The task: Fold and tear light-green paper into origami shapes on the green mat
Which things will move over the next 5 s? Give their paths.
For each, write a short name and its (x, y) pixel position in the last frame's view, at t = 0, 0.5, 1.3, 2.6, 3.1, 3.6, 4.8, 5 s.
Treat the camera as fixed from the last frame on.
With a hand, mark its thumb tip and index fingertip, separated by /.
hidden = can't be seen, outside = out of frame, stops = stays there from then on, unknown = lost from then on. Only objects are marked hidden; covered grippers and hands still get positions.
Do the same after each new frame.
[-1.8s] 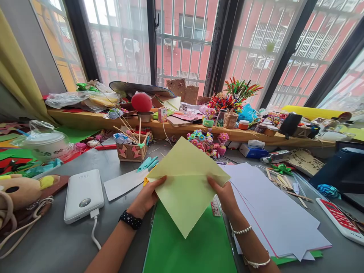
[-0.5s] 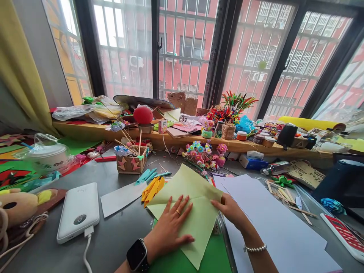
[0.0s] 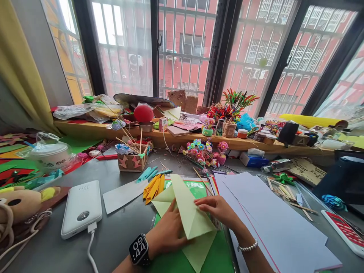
light-green paper sheet: (189, 216) (200, 224) (186, 232) (193, 229) (192, 234) (194, 237) (195, 234) (195, 234)
left hand: (196, 243)/(204, 213) (192, 230)/(208, 219) (186, 206)/(196, 205) (182, 194)/(179, 187) (188, 201)/(186, 193) (187, 203)/(188, 198) (182, 198)/(184, 202) (182, 197)/(186, 199)
right hand: (200, 209)/(195, 206) (201, 197)/(195, 198) (198, 200)/(195, 193) (190, 207)/(195, 189) (196, 201)/(193, 194) (195, 205)/(194, 196) (196, 203)/(193, 200) (197, 203)/(194, 199)

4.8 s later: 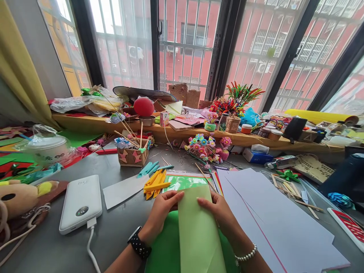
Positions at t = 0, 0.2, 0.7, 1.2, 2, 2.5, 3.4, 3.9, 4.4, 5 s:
light-green paper sheet: (198, 231) (198, 231) (201, 231) (204, 231) (201, 228) (202, 226) (204, 228) (202, 234) (200, 236) (199, 238)
left hand: (184, 193)/(186, 198) (184, 193)/(188, 195) (191, 200)/(191, 205) (192, 203)/(192, 208) (189, 197)/(192, 201) (187, 197)/(190, 201) (190, 202)/(189, 209) (190, 197)/(194, 200) (188, 198)/(189, 203) (188, 198)/(190, 201)
right hand: (199, 199)/(196, 196) (200, 199)/(196, 195) (203, 196)/(201, 192) (205, 193)/(202, 188) (203, 198)/(199, 191) (199, 203)/(198, 194) (203, 197)/(199, 193) (202, 198)/(199, 194) (205, 194)/(200, 196) (204, 195)/(199, 195)

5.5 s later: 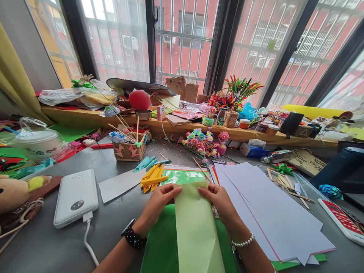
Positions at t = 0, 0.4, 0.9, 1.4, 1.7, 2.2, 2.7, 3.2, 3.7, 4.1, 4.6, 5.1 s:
light-green paper sheet: (196, 229) (195, 229) (196, 229) (196, 227) (196, 229) (192, 229) (182, 225) (175, 218) (171, 206) (179, 213) (200, 172) (197, 172)
left hand: (184, 189)/(186, 190) (186, 193)/(187, 195) (188, 200)/(187, 202) (189, 197)/(187, 199) (189, 201)/(186, 203) (188, 196)/(185, 200) (175, 186)/(172, 190) (163, 177)/(162, 181) (157, 173)/(157, 176) (163, 174)/(162, 178) (179, 180)/(179, 179) (189, 194)/(184, 199)
right hand: (200, 188)/(196, 189) (195, 196)/(192, 196) (197, 193)/(199, 196) (195, 196)/(198, 200) (193, 198)/(198, 203) (193, 201)/(198, 205) (192, 206)/(195, 208) (196, 211)/(197, 211) (210, 209)/(211, 211) (211, 195)/(204, 194) (209, 182)/(205, 180) (202, 188)/(199, 185)

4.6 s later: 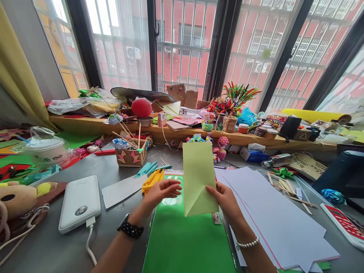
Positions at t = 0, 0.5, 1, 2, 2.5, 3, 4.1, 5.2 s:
light-green paper sheet: (199, 177) (196, 177) (196, 177) (194, 176) (191, 173) (191, 173) (200, 167) (199, 170)
left hand: (179, 185)/(180, 185) (189, 199)/(184, 204) (189, 199)/(186, 205) (189, 200)/(188, 203) (185, 196)/(182, 202) (185, 197)/(184, 203) (183, 189)/(184, 190) (190, 195)/(192, 196)
right hand: (208, 187)/(204, 185) (202, 193)/(199, 190) (202, 193)/(199, 192) (197, 197)/(195, 196) (200, 196)/(199, 198) (200, 196)/(202, 199) (197, 196)/(200, 200) (196, 195)/(196, 198)

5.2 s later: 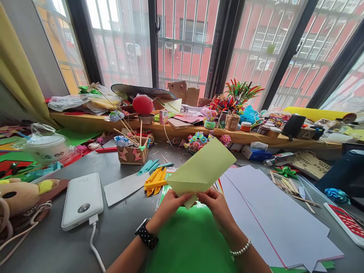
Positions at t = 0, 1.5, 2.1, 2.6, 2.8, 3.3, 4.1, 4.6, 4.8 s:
light-green paper sheet: (202, 168) (199, 208) (196, 221) (198, 225) (206, 230) (197, 240) (194, 228) (185, 209) (185, 205)
left hand: (193, 193)/(195, 194) (190, 194)/(189, 201) (189, 190)/(188, 195) (187, 193)/(185, 196) (190, 206)/(188, 208) (190, 205)/(189, 206) (181, 189)/(180, 193) (171, 181)/(170, 183) (169, 180)/(169, 181)
right hand: (199, 193)/(200, 196) (207, 189)/(203, 185) (204, 195)/(200, 194) (207, 187)/(206, 192) (208, 188)/(207, 190) (197, 206)/(198, 211) (205, 205)/(203, 210) (221, 197)/(220, 201) (227, 186)/(226, 189)

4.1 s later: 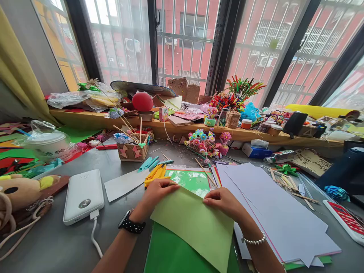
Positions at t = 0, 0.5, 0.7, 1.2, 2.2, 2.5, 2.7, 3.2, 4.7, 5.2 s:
light-green paper sheet: (193, 224) (184, 205) (184, 201) (197, 223) (211, 217) (204, 193) (200, 193) (196, 186) (195, 174) (194, 170)
left hand: (180, 186)/(180, 190) (170, 178)/(170, 180) (169, 176)/(169, 178) (184, 187)/(183, 185) (173, 186)/(172, 192) (172, 173)/(178, 181) (185, 186)/(185, 190) (184, 186)/(183, 190) (187, 196)/(184, 199) (184, 192)/(182, 193)
right hand: (205, 201)/(203, 206) (221, 194)/(219, 198) (227, 183)/(225, 186) (200, 196)/(199, 201) (211, 193)/(210, 198) (216, 178)/(213, 181) (213, 179)/(209, 181) (203, 189)/(201, 189) (199, 192)/(198, 192) (203, 189)/(204, 192)

